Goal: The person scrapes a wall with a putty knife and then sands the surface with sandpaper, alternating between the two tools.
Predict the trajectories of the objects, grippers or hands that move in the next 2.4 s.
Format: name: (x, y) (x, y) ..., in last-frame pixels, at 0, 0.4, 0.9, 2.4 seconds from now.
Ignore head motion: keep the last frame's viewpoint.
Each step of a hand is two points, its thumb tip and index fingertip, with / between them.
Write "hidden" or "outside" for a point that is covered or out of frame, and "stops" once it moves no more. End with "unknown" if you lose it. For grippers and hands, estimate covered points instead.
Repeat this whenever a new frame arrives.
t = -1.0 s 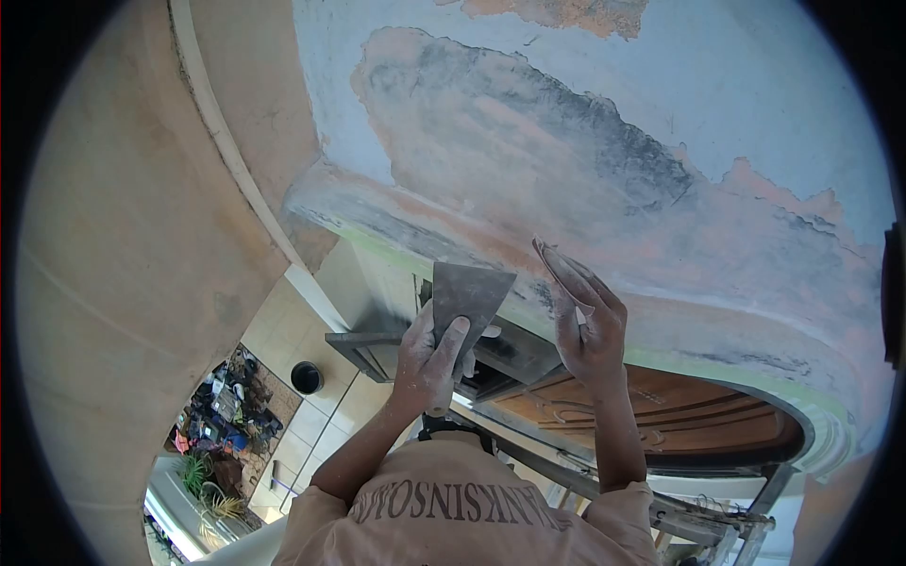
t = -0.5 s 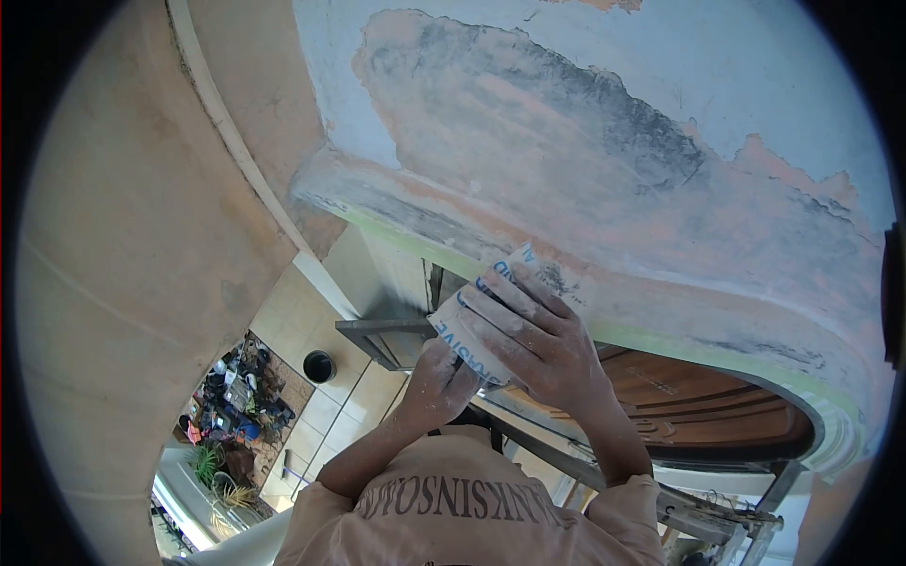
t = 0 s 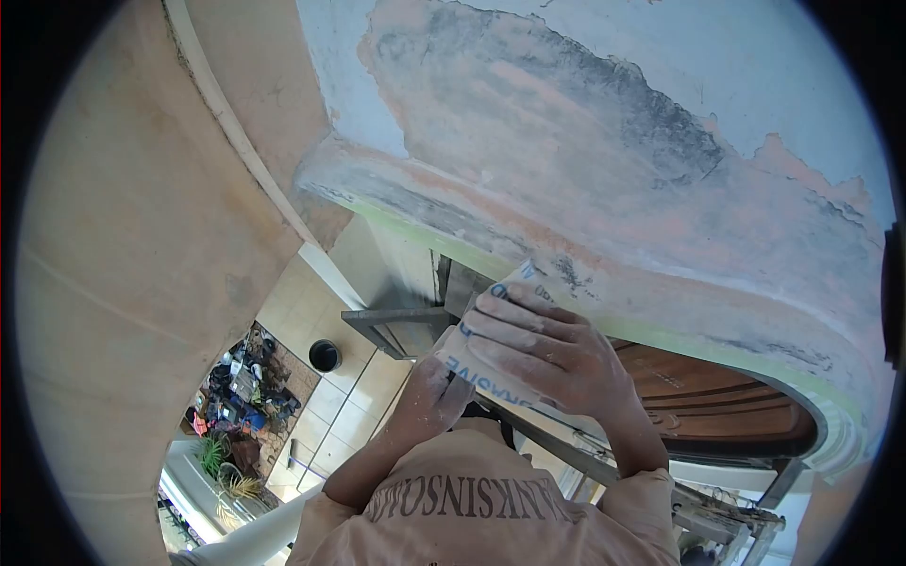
metal putty knife: (450, 379) (482, 354) (473, 361) (448, 389)
folded sandpaper with blue lettering: (498, 340) (556, 275) (536, 283) (469, 342)
left hand: (478, 357)/(476, 332) (480, 362)/(478, 353) (470, 369)/(465, 356) (455, 388)/(452, 369)
right hand: (511, 350)/(481, 316) (534, 322)/(518, 288) (522, 327)/(501, 290) (486, 379)/(453, 348)

